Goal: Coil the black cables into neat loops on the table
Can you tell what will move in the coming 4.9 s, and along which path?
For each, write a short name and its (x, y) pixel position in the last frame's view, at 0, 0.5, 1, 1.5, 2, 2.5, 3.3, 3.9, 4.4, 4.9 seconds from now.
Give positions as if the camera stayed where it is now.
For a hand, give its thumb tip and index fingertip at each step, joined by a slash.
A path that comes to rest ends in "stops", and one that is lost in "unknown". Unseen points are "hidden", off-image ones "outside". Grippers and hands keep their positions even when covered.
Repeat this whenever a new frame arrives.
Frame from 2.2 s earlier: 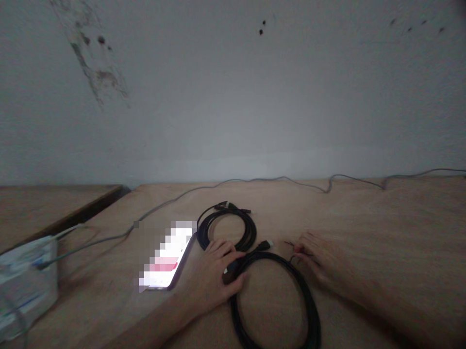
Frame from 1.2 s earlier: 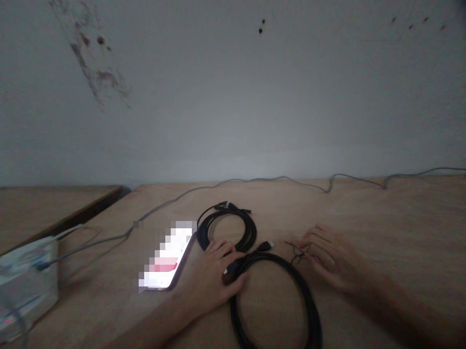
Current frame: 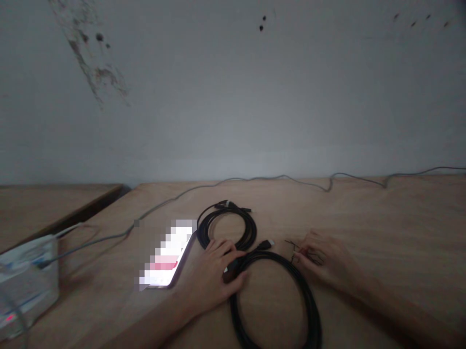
right hand: (296, 252)/(300, 259) (295, 247)/(305, 261) (302, 260)/(287, 258) (298, 257)/(292, 260) (295, 253)/(298, 260) (295, 252)/(300, 255) (300, 253)/(299, 260) (300, 260)/(292, 262) (295, 256)/(294, 262) (294, 259)/(294, 266)

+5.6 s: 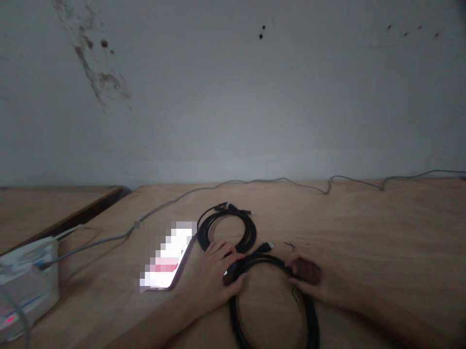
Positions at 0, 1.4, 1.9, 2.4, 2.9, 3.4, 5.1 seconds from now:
thin black twist tie: hidden (300, 256) (292, 259) (269, 264) (272, 263) (270, 268) (282, 285)
left hand: (244, 275)/(247, 260) (241, 275)/(246, 261) (244, 274)/(248, 259) (264, 275)/(265, 265) (264, 266)/(262, 270) (259, 269)/(261, 279) (267, 292)/(275, 292)
right hand: (292, 274)/(289, 271) (301, 244)/(306, 254) (294, 254)/(298, 261) (294, 268)/(291, 272) (292, 271)/(288, 277) (292, 251)/(302, 263) unknown

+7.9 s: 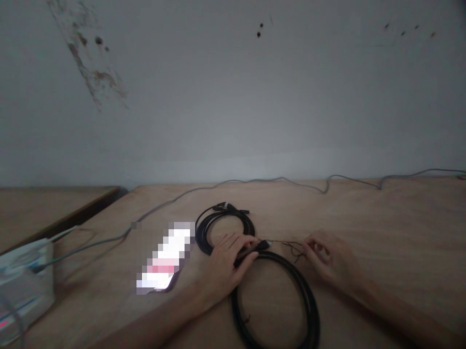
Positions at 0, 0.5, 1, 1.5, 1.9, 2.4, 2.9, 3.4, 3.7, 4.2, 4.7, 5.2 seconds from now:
coiled black HDMI cable: (275, 302) (275, 302) (271, 305) (273, 304) (272, 287) (262, 276) (269, 286) (264, 288) (258, 289) (256, 290) (264, 291) (266, 290)
thin black twist tie: (283, 242) (286, 238) (286, 238) (291, 236) stops
thin black twist tie: (246, 319) (245, 320) (244, 337) (247, 341) (254, 324) (260, 300) (286, 317) hidden hidden hidden hidden hidden
left hand: (254, 253)/(257, 246) (249, 267)/(248, 262) (241, 272)/(233, 269) (240, 276)/(234, 276) (236, 256)/(228, 266) (235, 250)/(218, 270) (244, 259)/(225, 277) (236, 252)/(232, 252) (238, 253)/(232, 258) (236, 256)/(236, 252) (243, 269)/(245, 272) (244, 272)/(241, 278)
right hand: (303, 244)/(304, 255) (302, 250)/(299, 254) (299, 253)/(298, 257) (305, 253)/(301, 254) (299, 245)/(303, 253) (294, 262)/(289, 255) (297, 267)/(284, 268) (298, 270)/(281, 269) (299, 270)/(276, 260) (299, 278)/(285, 280) (306, 280)/(288, 274) (298, 294)/(296, 297)

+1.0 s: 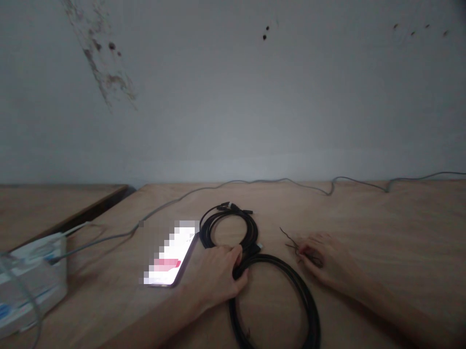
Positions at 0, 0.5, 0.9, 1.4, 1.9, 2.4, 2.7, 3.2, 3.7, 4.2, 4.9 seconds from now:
coiled black HDMI cable: (275, 303) (276, 302) (276, 286) (265, 274) (272, 284) (267, 286) (262, 288) (259, 289) (267, 290) (270, 289) (273, 290)
thin black twist tie: (247, 334) (250, 337) (257, 321) (263, 298) (289, 315) hidden hidden hidden hidden hidden (302, 274)
left hand: (245, 270)/(237, 267) (244, 274)/(238, 274) (240, 254)/(232, 264) (239, 248)/(222, 268) (248, 258)/(230, 274) (240, 251)/(236, 250) (242, 252)/(236, 256) (240, 254)/(240, 250) (247, 267)/(248, 270) (248, 270)/(244, 276) (249, 273)/(249, 272)
right hand: (303, 254)/(302, 257) (309, 254)/(304, 255) (303, 246)/(307, 253) (297, 262)/(292, 255) (300, 267)/(288, 268) (301, 271)/(285, 268) (303, 271)/(280, 259) (302, 278)/(288, 280) (309, 280)/(292, 274) (301, 294)/(299, 296) (303, 279)/(300, 283)

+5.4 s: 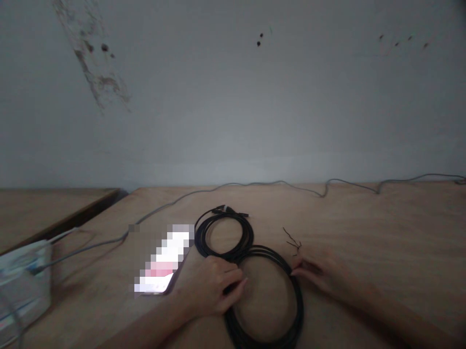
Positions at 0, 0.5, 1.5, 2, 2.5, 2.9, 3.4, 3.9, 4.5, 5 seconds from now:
thin black twist tie: (296, 269) (305, 272) (296, 266) (299, 269) (297, 266) (298, 264) (301, 263) (306, 268) (302, 264) (310, 263)
left hand: (243, 280)/(236, 292) (243, 275)/(238, 285) (243, 276)/(242, 280) (243, 276)/(242, 282) (244, 276)/(241, 282) (243, 277)/(242, 282) (243, 279)/(240, 285) (242, 276)/(235, 287) stops
right hand: (291, 268)/(294, 275) (295, 274)/(290, 272) (295, 266)/(296, 273) (296, 274)/(292, 276) (294, 270)/(297, 277) (292, 266)/(299, 272) (289, 269)/(297, 272) (299, 276)/(298, 275) (298, 272)/(295, 275) (299, 247)/(305, 256)

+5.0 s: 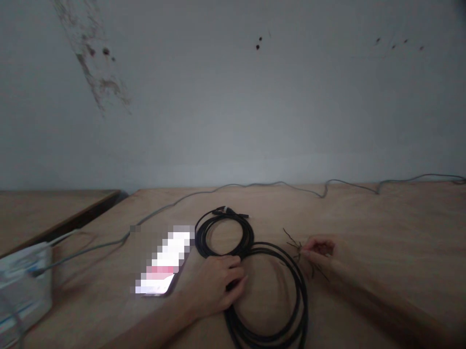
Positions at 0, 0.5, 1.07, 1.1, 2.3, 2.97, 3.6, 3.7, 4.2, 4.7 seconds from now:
coiled black HDMI cable: (266, 296) (266, 297) (266, 298) (267, 298) (251, 293) (244, 288) (234, 249) (231, 245) (232, 242) (237, 246)
left hand: (243, 278)/(237, 288) (243, 275)/(236, 288) (242, 275)/(238, 285) (242, 274)/(239, 284) (218, 247)/(231, 247) (200, 287)/(218, 278) (212, 267)/(216, 269) (217, 270)/(216, 268) (242, 269)/(233, 267) (249, 275)/(240, 270)
right hand: (300, 247)/(306, 257) (308, 241)/(314, 244) (282, 268)/(288, 261) (282, 266)/(289, 262) (256, 234)/(254, 233) (294, 239)/(296, 251) (298, 237)/(299, 252) (297, 239)/(298, 251) (295, 247)/(296, 251) (295, 246)/(295, 251)

